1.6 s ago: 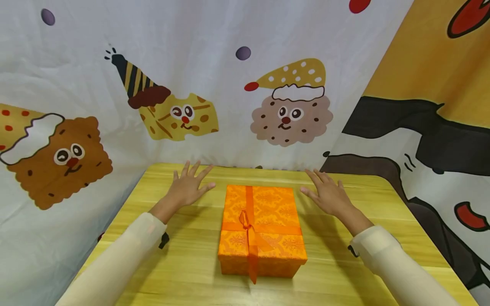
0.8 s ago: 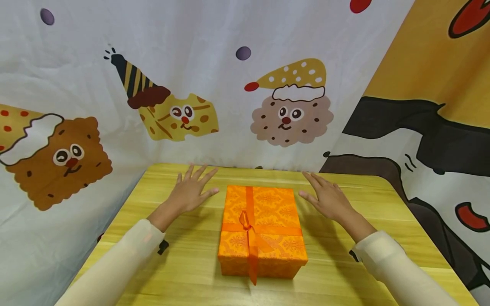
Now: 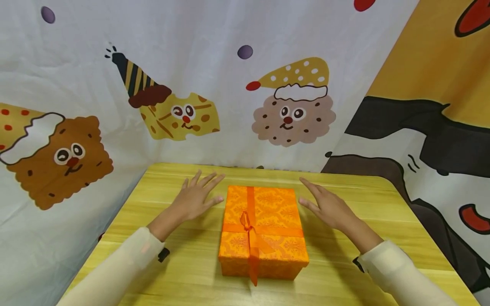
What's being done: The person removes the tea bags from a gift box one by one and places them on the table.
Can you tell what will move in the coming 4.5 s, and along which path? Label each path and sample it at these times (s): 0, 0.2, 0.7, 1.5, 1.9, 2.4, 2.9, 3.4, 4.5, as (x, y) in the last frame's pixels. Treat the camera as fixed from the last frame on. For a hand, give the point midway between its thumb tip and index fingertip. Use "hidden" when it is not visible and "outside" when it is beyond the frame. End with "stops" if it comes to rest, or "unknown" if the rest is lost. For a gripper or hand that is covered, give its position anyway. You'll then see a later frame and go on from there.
orange gift box lid with ribbon: (263, 224) (263, 224) (263, 224) (263, 224) (263, 224) (262, 224) (263, 224) (263, 224) (265, 212)
right hand: (302, 190) (301, 192) (298, 197) (296, 203) (294, 203) (294, 201) (294, 201) (294, 201) (298, 188)

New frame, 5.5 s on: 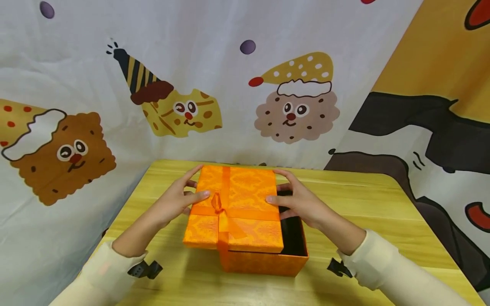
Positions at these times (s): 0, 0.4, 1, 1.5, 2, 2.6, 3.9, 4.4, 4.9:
orange gift box lid with ribbon: (235, 207) (215, 204) (191, 199) (174, 195) (169, 194) (171, 199) (172, 213) stops
orange gift box base with black interior: (271, 257) (271, 257) (262, 235) stops
left hand: (208, 177) (188, 176) (165, 173) (151, 171) (148, 174) (153, 183) (156, 203) (159, 207) (161, 208)
right hand: (271, 183) (252, 179) (230, 174) (216, 172) (210, 173) (207, 180) (195, 192) (194, 196) (194, 206)

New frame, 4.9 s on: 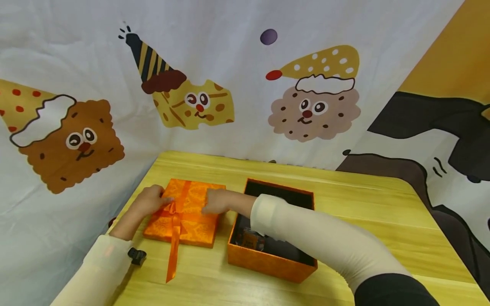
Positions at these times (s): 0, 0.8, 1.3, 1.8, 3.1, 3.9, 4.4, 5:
orange gift box base with black interior: (273, 237) (273, 237) (273, 237) (273, 237) (279, 235) (286, 236) (291, 238) (292, 237)
left hand: (169, 202) (171, 193) (175, 190) (184, 184) (218, 181) (237, 186) (248, 192) (258, 201)
right hand: (203, 202) (200, 208) (201, 206) (210, 203) (238, 195) (258, 188) (273, 184) (291, 184)

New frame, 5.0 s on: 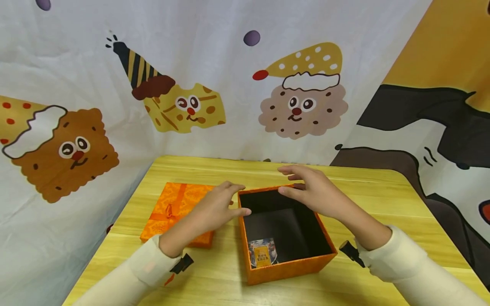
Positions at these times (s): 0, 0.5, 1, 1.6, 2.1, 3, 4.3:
orange gift box base with black interior: (284, 233) (284, 233) (279, 228) (275, 225) stops
dark tea bag with yellow label: (262, 254) (262, 254) (262, 254) (262, 254) (262, 254) (262, 254) (247, 239)
right hand: (280, 181) (296, 192) (300, 202) (299, 204) (291, 197) (259, 214) (256, 237)

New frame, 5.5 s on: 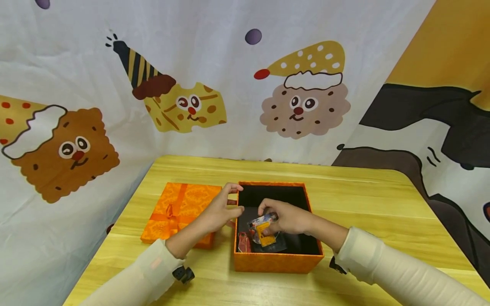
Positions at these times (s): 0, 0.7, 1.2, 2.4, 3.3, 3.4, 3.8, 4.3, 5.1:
dark tea bag with yellow label: (266, 232) (268, 222) (282, 212) (333, 196) (329, 202) (330, 203) stops
right hand: (263, 227) (264, 212) (279, 199) (330, 184) (331, 192) stops

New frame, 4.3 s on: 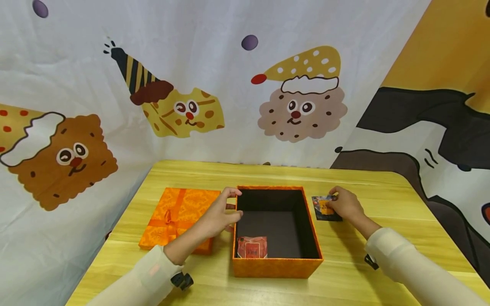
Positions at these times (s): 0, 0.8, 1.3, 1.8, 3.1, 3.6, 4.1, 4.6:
right hand: (331, 200) (331, 197) (328, 196) (321, 196) (306, 201) (285, 211) (267, 223) (259, 230)

